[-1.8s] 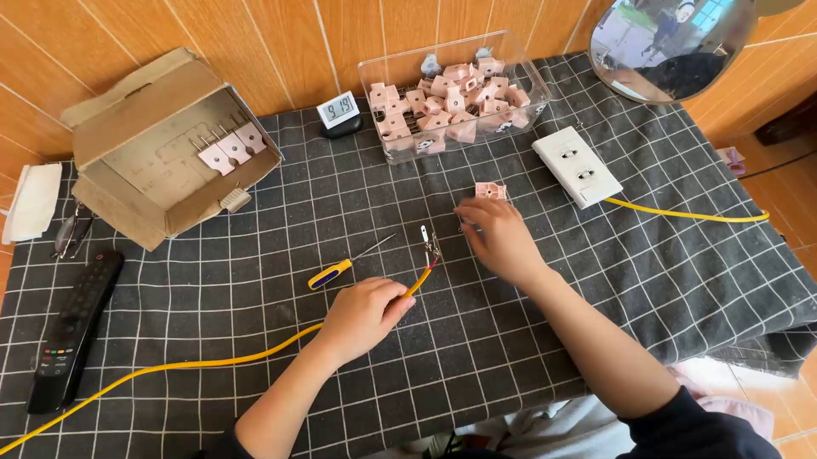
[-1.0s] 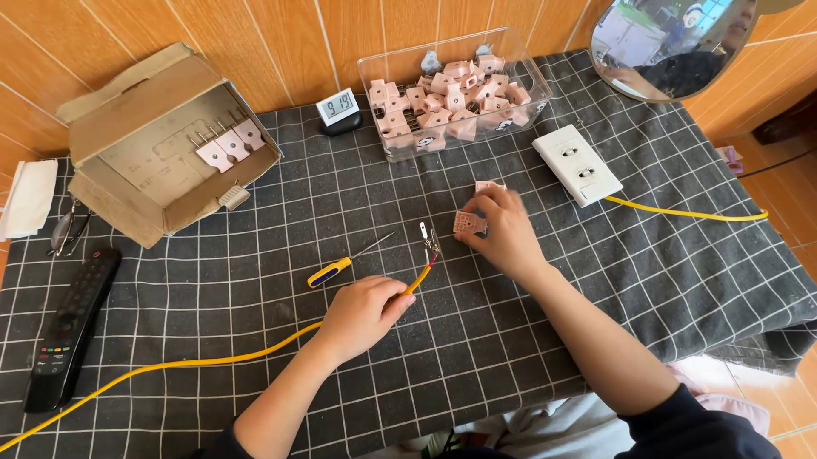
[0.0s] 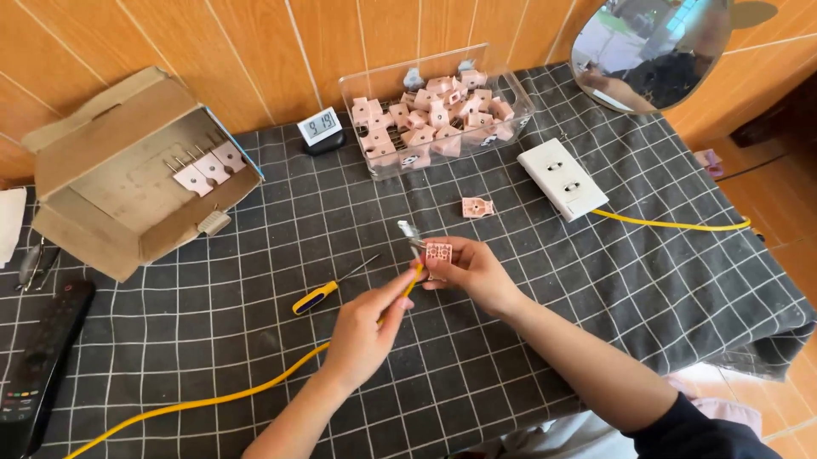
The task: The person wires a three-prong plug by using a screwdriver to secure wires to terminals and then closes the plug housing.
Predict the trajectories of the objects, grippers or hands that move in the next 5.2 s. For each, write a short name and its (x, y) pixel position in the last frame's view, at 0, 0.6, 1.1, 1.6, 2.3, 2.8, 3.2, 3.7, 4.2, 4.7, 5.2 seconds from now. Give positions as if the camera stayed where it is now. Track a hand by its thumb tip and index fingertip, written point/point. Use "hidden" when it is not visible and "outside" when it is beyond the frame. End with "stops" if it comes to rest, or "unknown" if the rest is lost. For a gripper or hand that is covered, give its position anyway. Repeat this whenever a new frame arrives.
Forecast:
yellow cable with metal prongs: (255, 389) (255, 388) (255, 388) (262, 401) (246, 416) (244, 417) (239, 422) (253, 389) (210, 412) (241, 404) (258, 393)
pink plug housing half: (438, 252) (436, 251) (436, 253) (434, 257) (415, 280) (413, 287) (410, 288) (428, 250) stops
pink plug housing half: (477, 207) (477, 207) (477, 207) (477, 207) (477, 207) (477, 207) (477, 207) (477, 207) (477, 207) (487, 191) (395, 288)
left hand: (406, 303)/(415, 267) (406, 305)/(423, 282) (408, 309)/(424, 286) (407, 320)/(426, 291) (397, 279)/(399, 267) (401, 287)/(403, 275) (402, 288)/(400, 275) (408, 309)/(424, 287) (462, 245)/(459, 245) (470, 199)/(475, 188) (383, 302)/(376, 293)
right hand: (428, 262)/(416, 248) (431, 269)/(417, 237) (429, 259)/(419, 244) (430, 256)/(412, 249) (406, 283)/(393, 284) (402, 296)/(392, 297) (399, 300)/(391, 301) (422, 245)/(410, 248) (415, 255)/(407, 258) (413, 267)/(405, 256) (428, 249)/(412, 254)

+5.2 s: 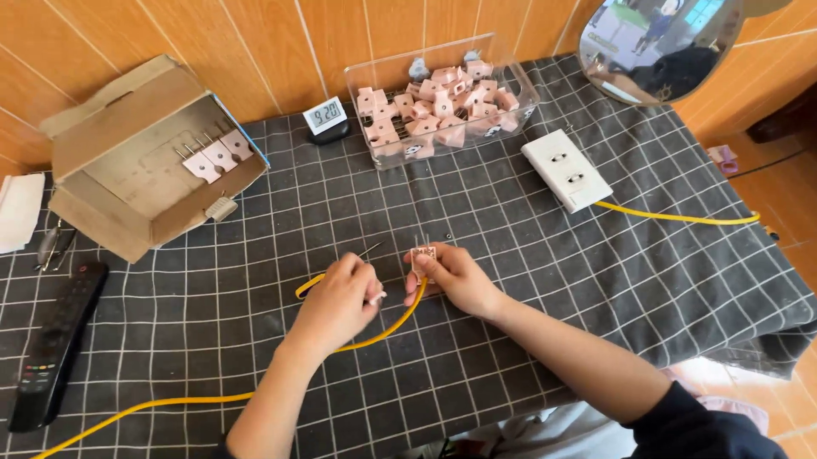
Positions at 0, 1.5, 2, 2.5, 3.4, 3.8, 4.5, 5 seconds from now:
yellow cable with metal prongs: (243, 397) (244, 405) (220, 407) (217, 401) (242, 397) (247, 392) (235, 400) (239, 404)
pink plug housing half: (423, 259) (421, 268) (411, 282) (398, 360) (415, 275) (416, 274) (380, 252) (403, 267)
pink plug housing half: (379, 296) (413, 269) (405, 282) (398, 349) (412, 274) (410, 274) (371, 254) (394, 269)
tiny metal nut: (448, 237) (448, 237) (448, 237) hidden hidden hidden (406, 272) hidden
left hand: (373, 307)/(365, 298) (415, 295)/(415, 271) (395, 273)/(396, 256) (407, 267)/(421, 250) (391, 269)/(400, 258) (408, 286)/(405, 271) (380, 256)/(369, 242) (403, 269)/(397, 249)
right hand: (417, 255)/(402, 259) (412, 282)/(397, 275) (385, 304)/(386, 298) (388, 371)/(375, 348) (398, 290)/(394, 282) (403, 293)/(410, 236) (408, 278)/(402, 265) (413, 273)/(412, 271)

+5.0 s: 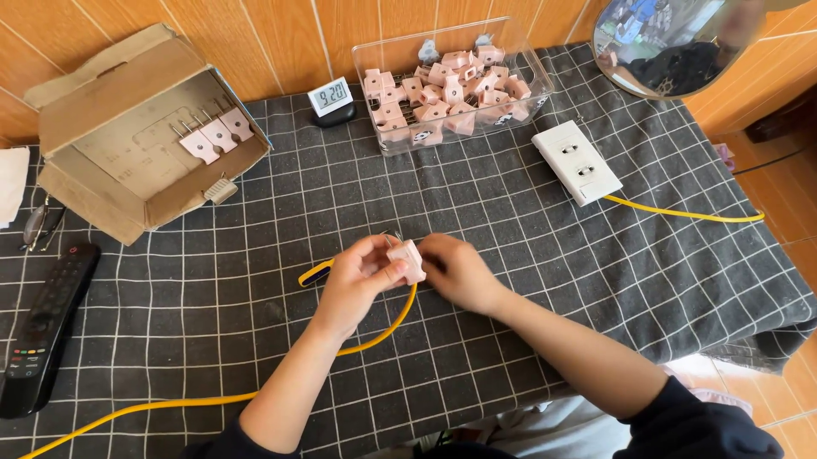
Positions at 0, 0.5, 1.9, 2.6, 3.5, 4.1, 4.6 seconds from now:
yellow cable with metal prongs: (243, 397) (248, 401) (255, 380) (259, 369) stops
pink plug housing half: (411, 260) (419, 267) (446, 228) (445, 231) (441, 235) stops
pink plug housing half: (403, 263) (410, 268) (442, 230) (438, 232) (432, 236) stops
yellow and blue screwdriver: (319, 269) (319, 269) (384, 267) (401, 268) (392, 263) stops
left hand: (411, 263)/(405, 241) (418, 271)/(412, 247) (389, 273)/(389, 261) (395, 277)/(403, 276) (388, 273)/(399, 270) (389, 269)/(388, 260) (382, 268)/(393, 265)
right hand: (419, 266)/(417, 264) (420, 261)/(412, 264) (439, 241)/(443, 242) (436, 250)/(451, 243) (425, 250)/(440, 240) stops

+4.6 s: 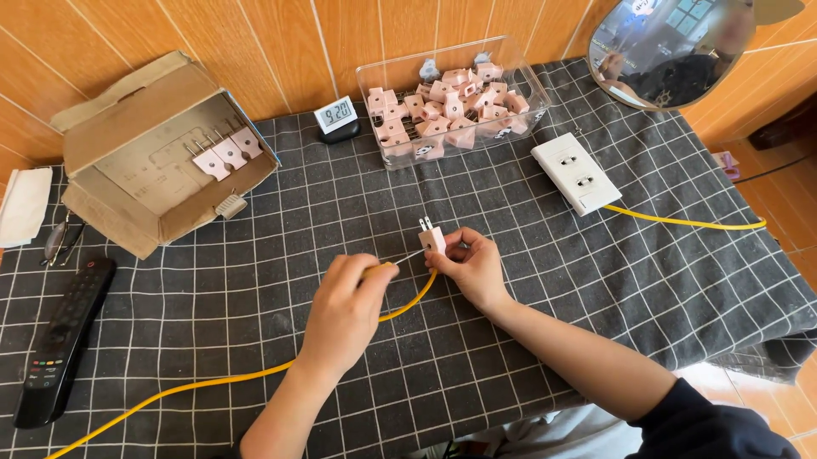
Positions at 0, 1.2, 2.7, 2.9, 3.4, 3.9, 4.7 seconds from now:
yellow cable with metal prongs: (258, 375) (258, 376) (266, 388) (269, 380) (259, 404) (249, 389) (234, 382)
pink plug housing half: (438, 240) (437, 240) (441, 258) (443, 258) (444, 300) (432, 292) (401, 282)
pink plug housing half: (429, 242) (429, 243) (434, 258) (435, 258) (438, 297) (426, 291) (396, 279)
yellow and blue screwdriver: (388, 266) (387, 267) (330, 266) stops
white double power socket: (576, 173) (576, 173) (576, 173) (576, 173) (576, 173) (576, 177) (420, 287)
left hand: (382, 275)/(393, 272) (382, 279)/(394, 293) (445, 355)/(458, 338) (461, 371)/(470, 361) (439, 322)/(433, 298) (427, 312)/(425, 290) (413, 292)/(404, 276)
right hand: (424, 256)/(437, 248) (424, 258)/(438, 248) (448, 233)/(427, 229) (451, 235)/(426, 225) (446, 280)/(433, 291) (546, 189)/(614, 165) (425, 320)/(411, 260)

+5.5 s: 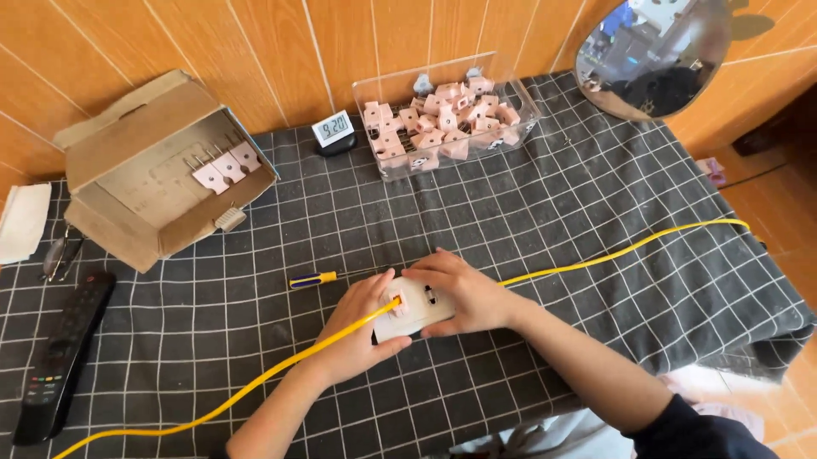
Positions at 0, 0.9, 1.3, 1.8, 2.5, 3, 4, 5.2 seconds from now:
right hand: (425, 337)/(404, 275) (436, 332)/(404, 261) (434, 336)/(403, 278) (433, 333)/(404, 265) (434, 332)/(403, 276) (435, 333)/(405, 276) (435, 331)/(408, 250) (434, 331)/(408, 252)

